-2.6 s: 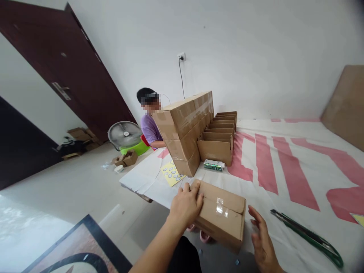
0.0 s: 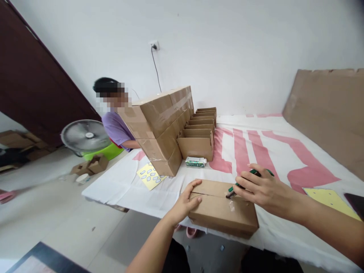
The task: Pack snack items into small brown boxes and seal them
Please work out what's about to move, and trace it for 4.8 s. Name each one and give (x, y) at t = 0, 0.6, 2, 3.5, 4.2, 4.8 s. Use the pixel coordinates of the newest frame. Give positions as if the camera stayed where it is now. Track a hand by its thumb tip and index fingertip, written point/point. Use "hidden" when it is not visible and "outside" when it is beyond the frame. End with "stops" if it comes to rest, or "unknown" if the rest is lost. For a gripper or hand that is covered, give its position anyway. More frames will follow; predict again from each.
green utility knife: (247, 180) (263, 185) (288, 203) stops
small white label sticker: hidden hidden hidden (255, 209) (255, 209) (267, 205)
right hand: (247, 189)/(236, 189) (276, 186)/(257, 188) (282, 241)/(276, 244) (255, 215)/(254, 209) (256, 213)/(256, 208) (267, 201)/(271, 201)

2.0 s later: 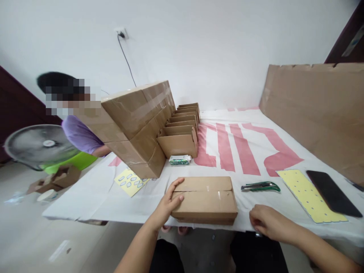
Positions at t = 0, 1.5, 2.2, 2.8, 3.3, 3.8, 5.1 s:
small white label sticker: hidden (235, 198) (236, 197) (246, 192) (280, 173) (279, 172) hidden
left hand: (183, 193)/(183, 179) (182, 192)/(181, 178) (182, 191)/(181, 178) (181, 191)/(181, 178) (182, 191)/(182, 178) (182, 191)/(182, 179) (178, 210)/(174, 207)
right hand: (260, 221)/(255, 225) (235, 203)/(235, 198) (236, 202)/(237, 197) (246, 189)/(249, 188) (283, 166)/(285, 170) (280, 167)/(284, 170) (257, 174)/(257, 174)

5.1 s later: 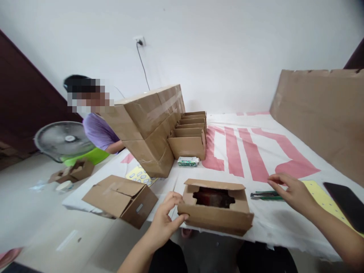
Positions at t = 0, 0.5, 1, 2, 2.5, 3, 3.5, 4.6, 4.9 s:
small brown cardboard box: (215, 206) (231, 218) (229, 208) (229, 197) (229, 196) (229, 196) (228, 197) (225, 193) (224, 192)
red snack bag: (213, 199) (217, 206) (221, 215) (227, 202) (226, 202) (226, 202) (226, 202) (220, 195) (219, 194)
small white label sticker: hidden hidden hidden (189, 206) (189, 206) (189, 203) (189, 203) (182, 206) (187, 198)
left hand: (188, 211)/(184, 208) (200, 247)/(206, 244) (195, 241)/(205, 233) (189, 215)/(190, 204) (191, 209)/(189, 206) (190, 207)/(190, 203) (187, 206)/(189, 206) (183, 202)/(180, 204) (190, 200)/(180, 189)
right hand: (269, 181)/(269, 182) (258, 260)/(234, 225) unknown

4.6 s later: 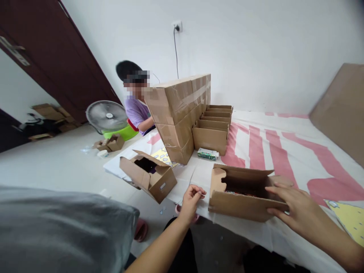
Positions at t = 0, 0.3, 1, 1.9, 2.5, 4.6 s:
small brown cardboard box: (246, 193) (245, 192) (246, 190) (240, 186) stops
red snack bag: (242, 194) (240, 193) hidden hidden hidden (237, 186)
small white label sticker: (201, 194) (206, 188) (202, 190) (201, 202) (239, 235) outside
left hand: (203, 191)/(200, 192) (209, 190)/(200, 178) (205, 188)/(198, 178) (203, 200)/(194, 192) (234, 238)/(222, 222) (306, 237)/(285, 228)
right hand: (269, 206)/(265, 190) (266, 204)/(263, 189) (265, 203)/(263, 189) (262, 196)/(263, 178) (238, 244)/(231, 239) (353, 217)/(341, 214)

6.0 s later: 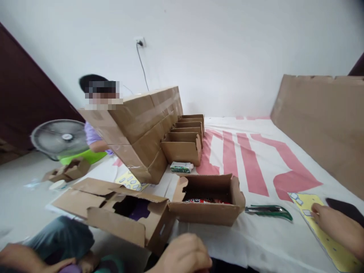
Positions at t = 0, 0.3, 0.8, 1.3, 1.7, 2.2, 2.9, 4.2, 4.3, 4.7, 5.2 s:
small brown cardboard box: (206, 200) (207, 200) (212, 202) (208, 201) (212, 191) (190, 189) (181, 194) (185, 183) (182, 182) (176, 177) (177, 172)
red snack bag: (204, 201) (204, 201) (203, 207) (200, 199) (207, 185) (218, 158) (196, 148) (230, 211) (219, 216) (202, 193) (184, 194)
left hand: (201, 264)/(215, 266) (174, 208)/(179, 188) (176, 217)/(179, 210) (179, 215)/(181, 205) (182, 197)/(183, 192) (164, 183)/(168, 184) (194, 146)/(194, 138) (175, 185)/(184, 173) (171, 180)/(174, 174) (163, 177)/(167, 172) (164, 177)/(171, 166)

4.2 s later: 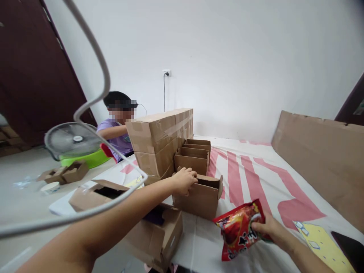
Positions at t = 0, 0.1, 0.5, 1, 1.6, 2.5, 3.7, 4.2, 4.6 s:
small brown cardboard box: (197, 196) (195, 194) (188, 189) (189, 184) (190, 184) (193, 154) stops
red snack bag: (241, 228) (228, 234) (211, 209) (192, 209) (189, 204) (187, 198) (191, 174) stops
left hand: (187, 197)/(196, 186) (184, 191)/(187, 186) (177, 188)/(180, 183) (177, 188)/(184, 178) (178, 189)/(185, 178) unknown
right hand: (253, 226)/(246, 217) (239, 230)/(232, 218) (215, 211)/(217, 203) (193, 213)/(205, 201) (187, 223)/(180, 213) (192, 211)/(180, 203) (195, 178)/(188, 173) (195, 176)/(189, 169) (190, 204)/(189, 183)

